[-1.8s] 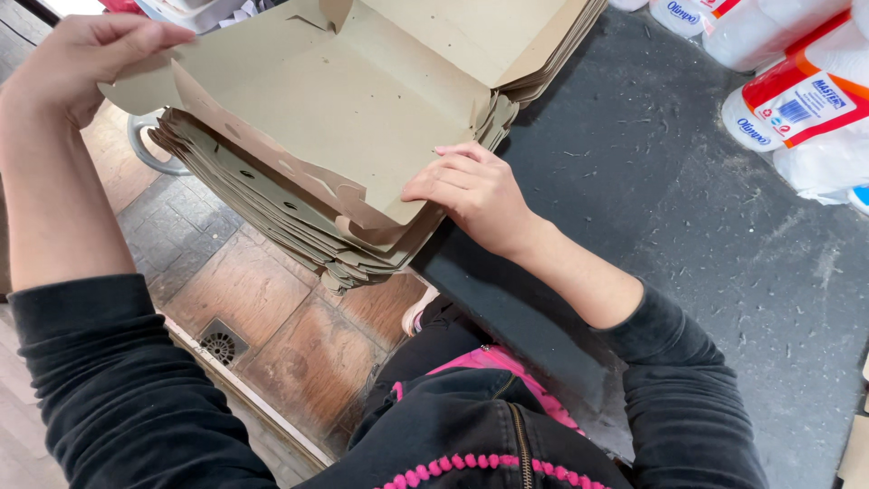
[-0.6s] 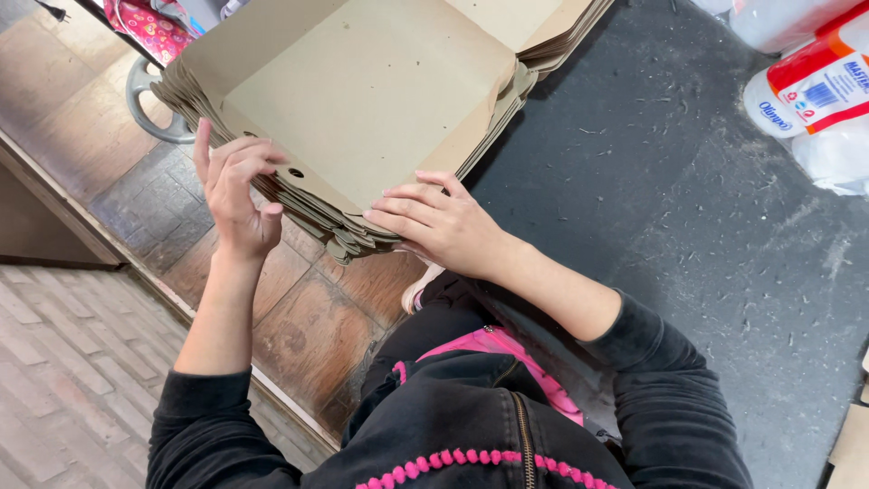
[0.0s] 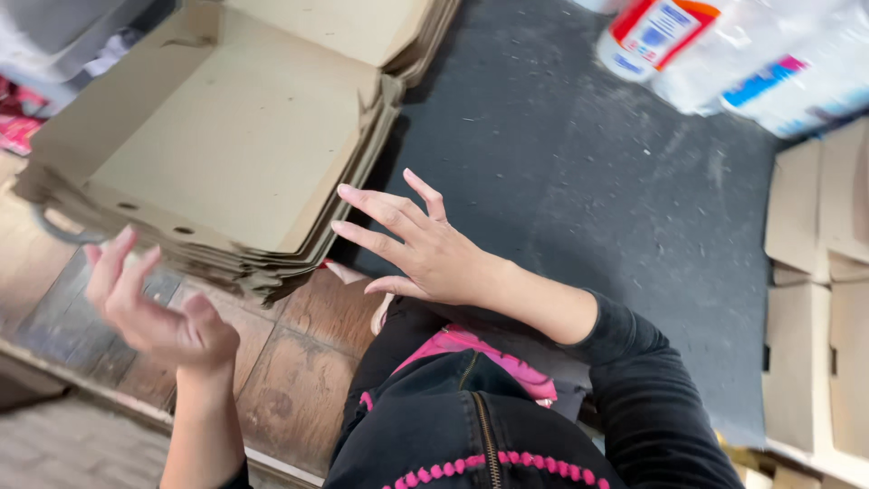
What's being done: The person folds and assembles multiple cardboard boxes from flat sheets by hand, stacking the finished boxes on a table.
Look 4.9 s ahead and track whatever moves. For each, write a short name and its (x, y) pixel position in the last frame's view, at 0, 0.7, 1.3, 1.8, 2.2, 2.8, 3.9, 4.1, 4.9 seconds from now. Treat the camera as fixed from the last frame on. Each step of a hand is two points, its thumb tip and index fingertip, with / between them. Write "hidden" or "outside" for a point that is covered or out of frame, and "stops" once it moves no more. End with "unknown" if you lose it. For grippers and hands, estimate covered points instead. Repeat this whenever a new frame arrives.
brown cardboard clamshell box: (849, 360) (849, 360) (849, 360) outside (726, 322) (592, 180) (626, 149) (612, 153) (616, 151)
left hand: (194, 310)/(171, 262) (614, 398)/(620, 394) (607, 372)/(616, 375) (608, 376)/(618, 381) (653, 370)/(658, 344) (654, 243)/(675, 225) (639, 186)/(652, 109) (622, 192)/(636, 124) (626, 187)/(645, 139)
right hand: (361, 286)/(340, 227) (759, 441)/(758, 414) outside outside outside (760, 287)/(823, 229) (834, 212)/(841, 182) (821, 212)/(821, 208) (827, 198)/(808, 219)

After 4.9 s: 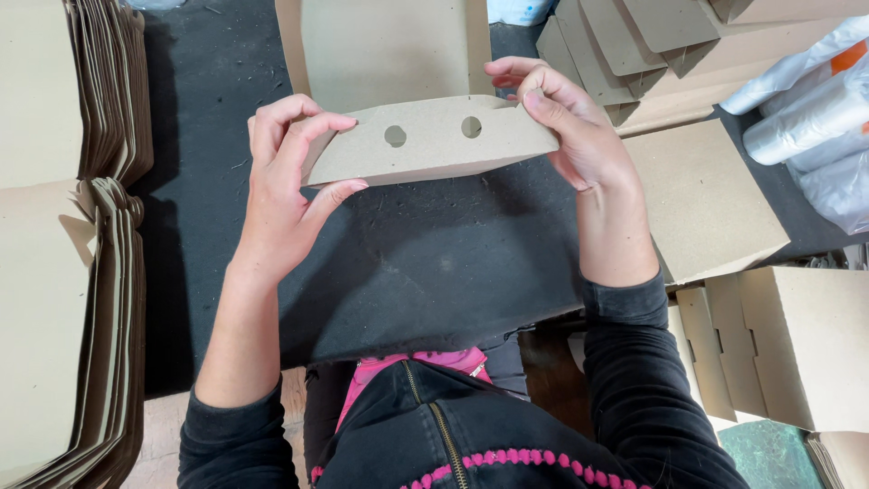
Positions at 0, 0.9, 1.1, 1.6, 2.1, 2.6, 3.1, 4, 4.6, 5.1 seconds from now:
brown cardboard clamshell box: (407, 109) (410, 113) (409, 116) (409, 118) (396, 169) (405, 151) (401, 122) (391, 118) stops
left hand: (367, 173)/(348, 123) (307, 133)/(309, 126) (330, 130)/(329, 144) (302, 130)/(287, 140) (337, 314)/(354, 292) (238, 271)/(241, 267) (356, 233)/(368, 195) (348, 192)/(338, 192) (351, 191)/(336, 195) (376, 198)/(362, 204)
right hand: (525, 91)/(528, 113) (527, 130)/(558, 99) (526, 133)/(555, 100) (525, 139)/(552, 104) (522, 64)/(512, 64) (541, 129)/(551, 124) (497, 189)/(489, 182) (409, 198)/(401, 194) (410, 198)/(398, 197) (400, 208)/(387, 207)

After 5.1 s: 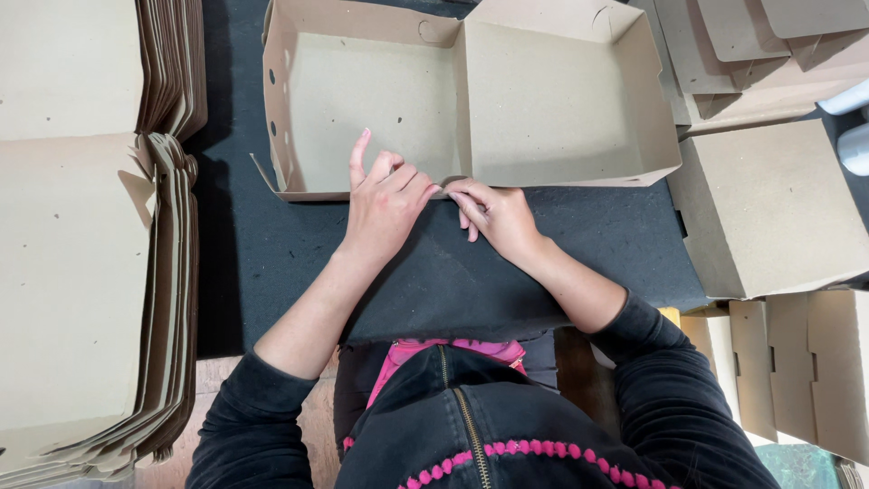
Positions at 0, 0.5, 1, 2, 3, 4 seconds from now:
brown cardboard clamshell box: (464, 102) (464, 104) (461, 99) (409, 107) (412, 107) (417, 110)
left hand: (438, 182)/(422, 186) (434, 180)/(424, 184) (407, 167)/(392, 170) (474, 198)/(481, 192) (464, 185)/(480, 185) (504, 69)/(498, 55)
right hand: (460, 194)/(447, 191) (464, 194)/(450, 192) (473, 194)/(464, 180) (606, 155)/(593, 155) (596, 170)/(594, 169) (631, 122)/(623, 112)

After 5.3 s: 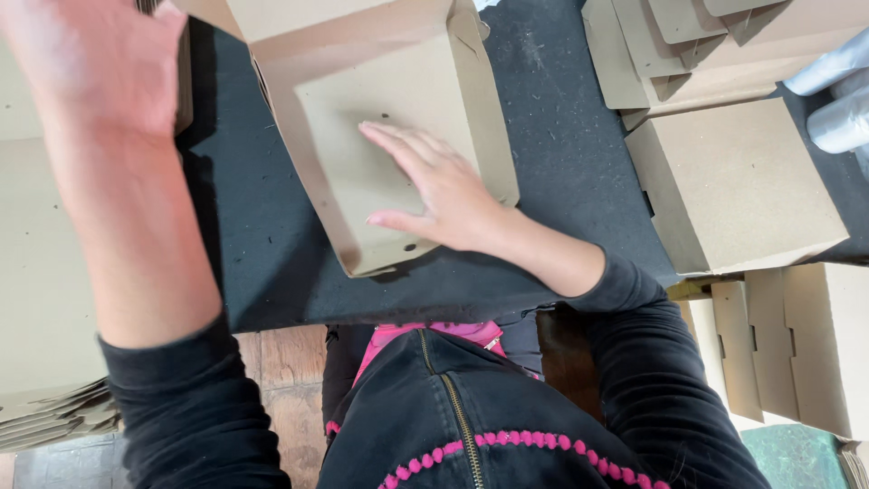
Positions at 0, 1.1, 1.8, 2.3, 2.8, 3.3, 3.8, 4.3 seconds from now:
brown cardboard clamshell box: (367, 68) (365, 71) (381, 89) (399, 100) (407, 108) (424, 107) (417, 109) (412, 91)
left hand: outside (217, 195)/(254, 138) (403, 156)/(404, 156) (421, 166)/(418, 164) (246, 160)/(240, 167) (242, 171)/(235, 170) (207, 172)/(221, 166) (260, 206)/(250, 191)
right hand: (370, 221)/(366, 132) (486, 182)/(471, 173) (512, 162)/(506, 165) (557, 165)/(552, 164) (435, 192)/(417, 166) (362, 164)/(342, 172) (374, 154)/(365, 174) (385, 151)/(376, 173)

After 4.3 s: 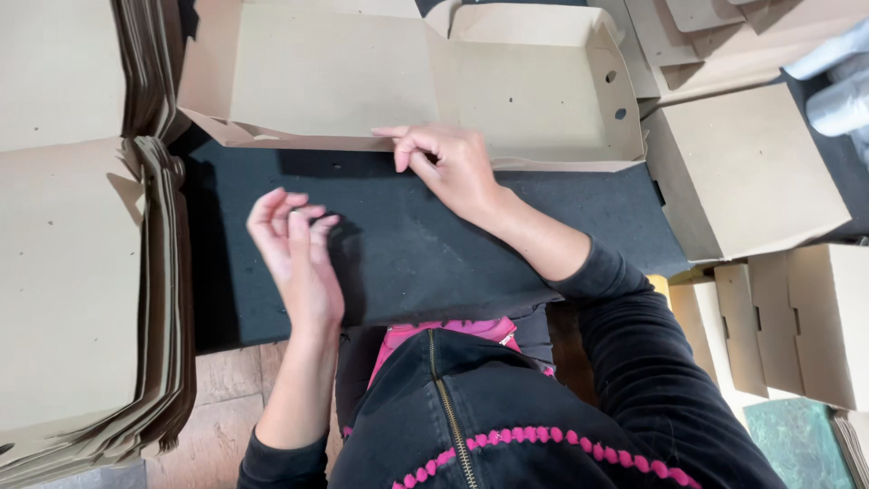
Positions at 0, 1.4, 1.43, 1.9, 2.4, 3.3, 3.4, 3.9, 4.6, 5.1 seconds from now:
brown cardboard clamshell box: (437, 84) (455, 32) (454, 30) (374, 1) (51, 122) (113, 174) (102, 173) (104, 177) (109, 185) (99, 195)
left hand: (281, 210)/(267, 195) (481, 247)/(505, 195) (470, 236)/(495, 195) (254, 246)/(260, 265) outside outside outside outside outside outside/(26, 446)

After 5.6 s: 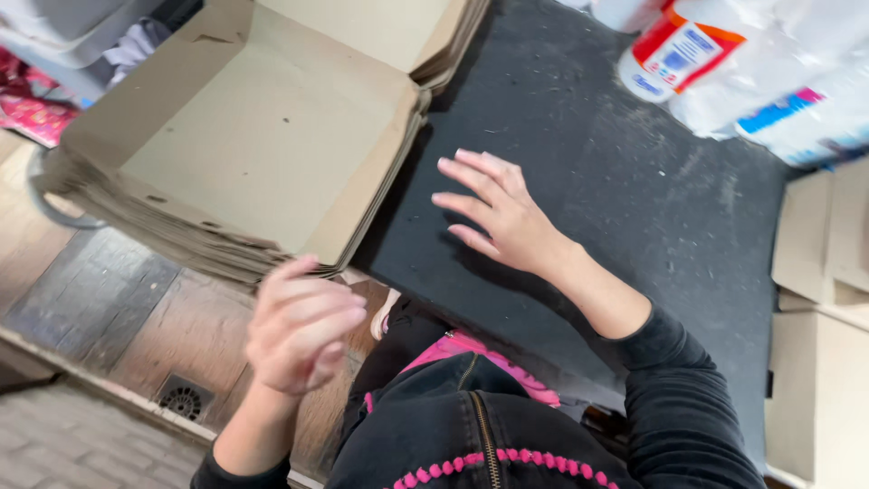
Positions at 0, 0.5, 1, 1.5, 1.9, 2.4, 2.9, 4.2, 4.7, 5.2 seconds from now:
brown cardboard clamshell box: (821, 394) (821, 394) (821, 394) (821, 394) (868, 425) (697, 239) (666, 209) (668, 214) stops
left hand: (347, 345)/(365, 305) (659, 415)/(684, 418) (683, 438)/(697, 425) (678, 445)/(699, 431) (681, 431)/(710, 421) (739, 313)/(772, 306) (712, 268)/(743, 241) (677, 244)/(691, 182) (674, 242)/(680, 183) (651, 221)/(672, 191)
right hand: (447, 228)/(434, 195) (734, 400)/(735, 381) outside (807, 474)/outside outside (811, 368)/outside (813, 304)/outside outside/(866, 305) outside (846, 332)/outside

